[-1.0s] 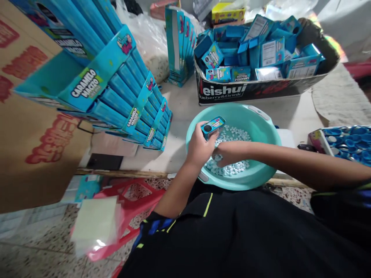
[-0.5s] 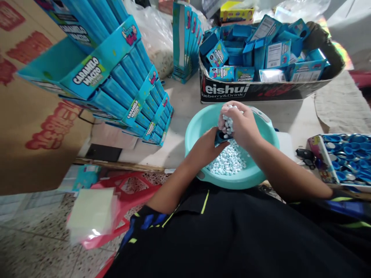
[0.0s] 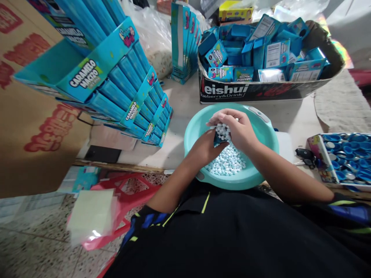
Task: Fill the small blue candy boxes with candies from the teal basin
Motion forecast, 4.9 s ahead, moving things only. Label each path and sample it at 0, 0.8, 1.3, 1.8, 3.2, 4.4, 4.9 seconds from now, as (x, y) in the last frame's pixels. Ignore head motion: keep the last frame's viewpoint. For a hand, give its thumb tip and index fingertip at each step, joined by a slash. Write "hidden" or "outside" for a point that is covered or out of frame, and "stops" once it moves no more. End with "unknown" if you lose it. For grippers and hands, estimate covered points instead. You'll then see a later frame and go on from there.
small blue candy box: (220, 139) (212, 125) (218, 125) (210, 124) (222, 139) (219, 131) (225, 131)
handful of pale blue candies: (223, 131) (211, 119) (215, 120) (212, 119) hidden hidden hidden
left hand: (227, 142)/(223, 131) (211, 131)/(203, 121) (214, 132)/(207, 121) (211, 130)/(204, 119) (231, 142)/(227, 130) (225, 135)/(225, 126) (231, 147)/(218, 133)
right hand: (218, 114)/(217, 122) (204, 158)/(204, 144) (199, 166)/(197, 163) (199, 161)/(204, 161) (252, 94)/(232, 121) (229, 120)/(225, 122) (231, 125)/(230, 115)

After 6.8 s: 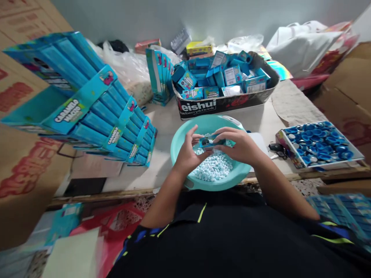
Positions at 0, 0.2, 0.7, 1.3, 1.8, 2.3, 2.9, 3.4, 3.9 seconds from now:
small blue candy box: (211, 144) (240, 127) (265, 134) stops
left hand: (214, 151)/(200, 127) (211, 162)/(207, 151) (210, 168)/(208, 158) (234, 141)/(233, 142) (277, 127)/(275, 127) (277, 127)/(274, 125) (282, 121)/(277, 121) (280, 124)/(277, 125) (278, 124)/(275, 124)
right hand: (215, 146)/(214, 145) (245, 130)/(238, 126) (268, 137)/(279, 124) (296, 153)/(307, 145) (298, 152)/(303, 144) (298, 152)/(299, 145) (296, 152)/(297, 146) stops

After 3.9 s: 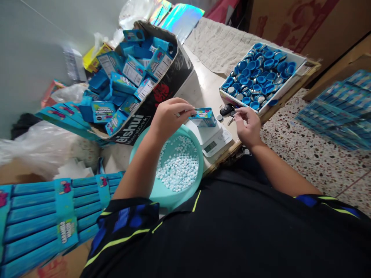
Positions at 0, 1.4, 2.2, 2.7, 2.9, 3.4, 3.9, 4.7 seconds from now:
left hand: (195, 112)/(195, 112) (186, 115)/(184, 109) (178, 164)/(176, 156) (180, 158)/(179, 152) (181, 165)/(180, 155) (180, 166)/(182, 164) (180, 168)/(180, 168) (178, 165)/(177, 166)
right hand: (237, 117)/(234, 112) (236, 118)/(234, 113) (236, 116)/(233, 113) (236, 116)/(233, 114) (235, 116)/(232, 115) (235, 117)/(233, 115) (200, 126)/(198, 105) (237, 143)/(232, 134)

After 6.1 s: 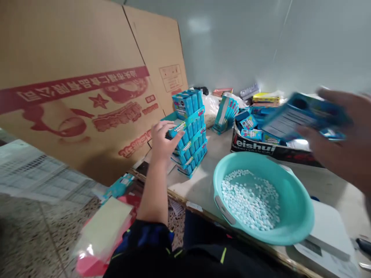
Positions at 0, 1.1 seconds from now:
small blue candy box: (301, 117) (181, 103)
right hand: (289, 128)/(305, 91) (175, 90)/(163, 95)

